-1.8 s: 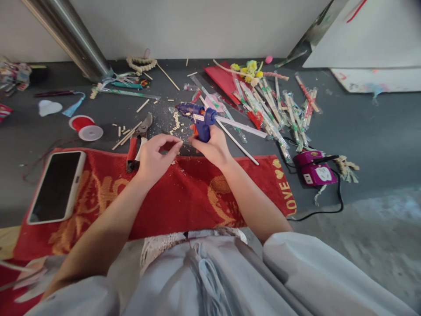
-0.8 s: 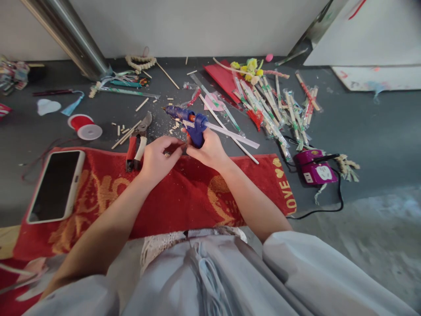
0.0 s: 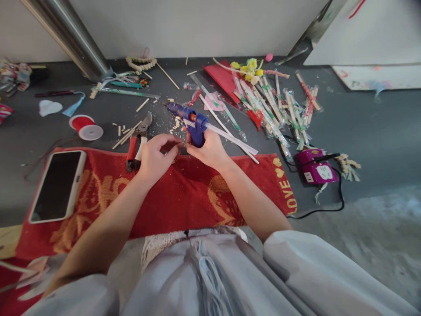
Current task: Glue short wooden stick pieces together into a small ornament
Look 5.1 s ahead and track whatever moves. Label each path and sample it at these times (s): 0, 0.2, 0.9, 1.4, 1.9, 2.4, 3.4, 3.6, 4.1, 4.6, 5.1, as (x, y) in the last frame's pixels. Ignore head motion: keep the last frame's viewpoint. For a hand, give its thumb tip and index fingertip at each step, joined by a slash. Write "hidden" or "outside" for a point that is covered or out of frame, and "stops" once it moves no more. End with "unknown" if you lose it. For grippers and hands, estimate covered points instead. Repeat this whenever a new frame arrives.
blue hot glue gun: (193, 119) (192, 120) (191, 123) (195, 116) (199, 115) (198, 115) (200, 114) (200, 115) (195, 119) (193, 122) (193, 123)
small glued cluster of wooden stick pieces: (182, 143) (182, 143) (183, 145) (181, 139) (182, 140) (182, 142) (154, 129) (155, 129) (150, 124) stops
left hand: (178, 145)/(180, 143) (178, 146)/(180, 143) (180, 147)/(183, 145) (178, 140)/(179, 139) (180, 141)/(181, 142) (183, 143)/(185, 147) (155, 128)/(154, 133) (156, 129)/(156, 133) (150, 122)/(148, 125) (151, 123)/(149, 128) (153, 124)/(151, 129)
right hand: (186, 145)/(184, 138) (186, 146)/(185, 139) (186, 147)/(184, 140) (183, 143)/(184, 131) (183, 138)/(186, 127) (181, 142)/(185, 127) (195, 126)/(190, 134) (194, 127)/(190, 135) (190, 131)/(187, 141) (189, 133)/(189, 145) (189, 133)/(191, 147)

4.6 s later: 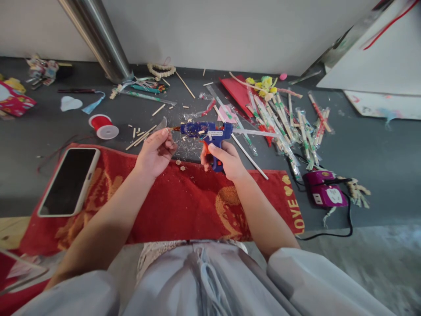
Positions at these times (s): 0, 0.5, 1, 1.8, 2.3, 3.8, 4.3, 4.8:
blue hot glue gun: (210, 133) (210, 133) (210, 133) (210, 134) (225, 124) (214, 150) stops
left hand: (169, 128)/(166, 134) (171, 130)/(169, 135) (170, 130)/(168, 136) (168, 127)/(167, 132) (169, 130)/(168, 132) (175, 135)/(172, 135) stops
right hand: (208, 144)/(204, 154) (207, 144)/(205, 156) (207, 145)/(206, 156) (207, 146)/(205, 156) (223, 135)/(220, 130) (196, 130)/(197, 132) stops

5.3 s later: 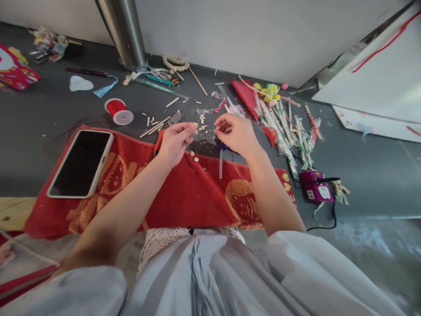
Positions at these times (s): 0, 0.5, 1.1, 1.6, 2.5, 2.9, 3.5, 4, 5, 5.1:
small glued cluster of wooden stick pieces: (196, 126) (215, 139) (215, 137) (214, 138) (213, 140) (213, 138) (213, 141) stops
short wooden stick piece: (215, 128) (217, 139) (217, 137) (216, 139) (215, 140) (214, 139) hidden hidden hidden hidden
left hand: (197, 127)/(196, 128) (216, 140)/(211, 139) (216, 138)/(210, 137) (217, 141)/(211, 137) (214, 142)/(211, 141) (214, 138)/(208, 140) (214, 142)/(208, 141) stops
right hand: (216, 132)/(214, 129) (214, 141)/(219, 137) (217, 140)/(224, 138) (214, 141)/(225, 138) (212, 141)/(220, 137) (214, 137)/(215, 142) (212, 139)/(212, 144) (212, 139)/(212, 144) (211, 143)/(211, 141) (212, 143)/(212, 141)

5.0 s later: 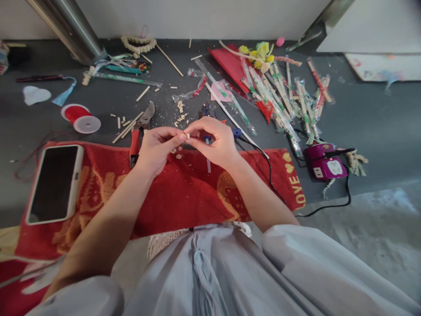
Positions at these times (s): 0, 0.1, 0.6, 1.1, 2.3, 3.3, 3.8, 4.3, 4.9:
small glued cluster of wooden stick pieces: (187, 136) (188, 136) (189, 132) (191, 130) (193, 130) (211, 113) (241, 100) (205, 119) (187, 134)
left hand: (190, 137)/(184, 137) (190, 137)/(185, 136) (187, 131)/(183, 134) (182, 125)/(182, 128) (178, 127)/(178, 127) (122, 107)/(133, 119) (108, 114)/(115, 119) (173, 128)/(159, 110) (189, 139)/(187, 138)
right hand: (184, 139)/(184, 136) (185, 139)/(185, 136) (187, 137)/(186, 132) (189, 134)/(189, 129) (191, 133)/(189, 129) (206, 116)/(208, 114) (238, 99)/(238, 101) (200, 122)/(202, 118) (194, 137)/(186, 138)

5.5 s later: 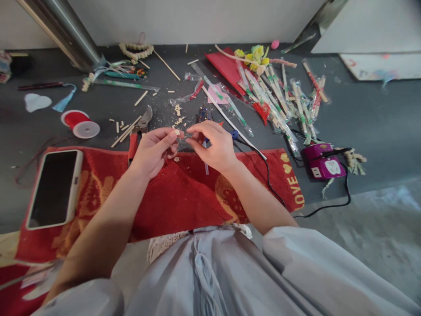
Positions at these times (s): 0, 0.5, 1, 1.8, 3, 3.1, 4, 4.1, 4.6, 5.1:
small glued cluster of wooden stick pieces: (177, 132) (183, 137) (185, 139) hidden (182, 139) (182, 139) (185, 140) (185, 140) (180, 136) (171, 130)
left hand: (181, 131)/(182, 137) (187, 137)/(185, 142) (185, 139)/(183, 144) (163, 121)/(159, 129) (189, 143)/(184, 144) (189, 142)/(185, 144) (188, 141)/(182, 143) (189, 141)/(182, 144) (186, 136)/(179, 141) (175, 128)/(172, 136)
right hand: (188, 138)/(187, 135) (185, 140)/(184, 142) (189, 140)/(186, 145) (208, 122)/(206, 134) (185, 143)/(183, 140) (186, 143)/(183, 140) (188, 141)/(187, 145) (189, 140)/(187, 146) (192, 140)/(192, 147) (192, 134)/(197, 144)

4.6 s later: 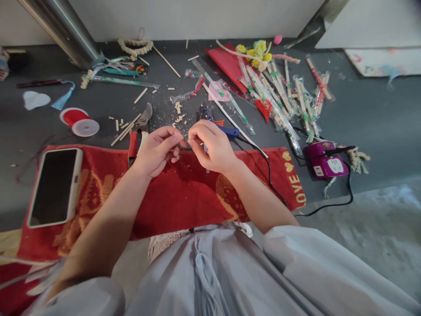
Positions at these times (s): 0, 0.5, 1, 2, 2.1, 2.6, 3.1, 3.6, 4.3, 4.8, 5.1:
small glued cluster of wooden stick pieces: (180, 134) (171, 128) (181, 133) (184, 138) stops
left hand: (186, 134)/(179, 140) (175, 126)/(172, 134) (182, 136)/(180, 136) (183, 143)/(183, 142) (182, 142)/(184, 141) (184, 141)/(186, 140) (184, 140)/(184, 140) (184, 143)/(186, 143) (184, 139)/(185, 139) (189, 138)/(187, 143) (188, 140)/(185, 144)
right hand: (193, 138)/(192, 146) (192, 132)/(198, 143) (191, 135)/(187, 135) (186, 141)/(182, 142) (185, 141)/(182, 142) (186, 136)/(187, 139) (184, 136)/(187, 140) (185, 138)/(188, 143) (183, 142)/(185, 138) (185, 141)/(183, 138) (187, 141)/(182, 140)

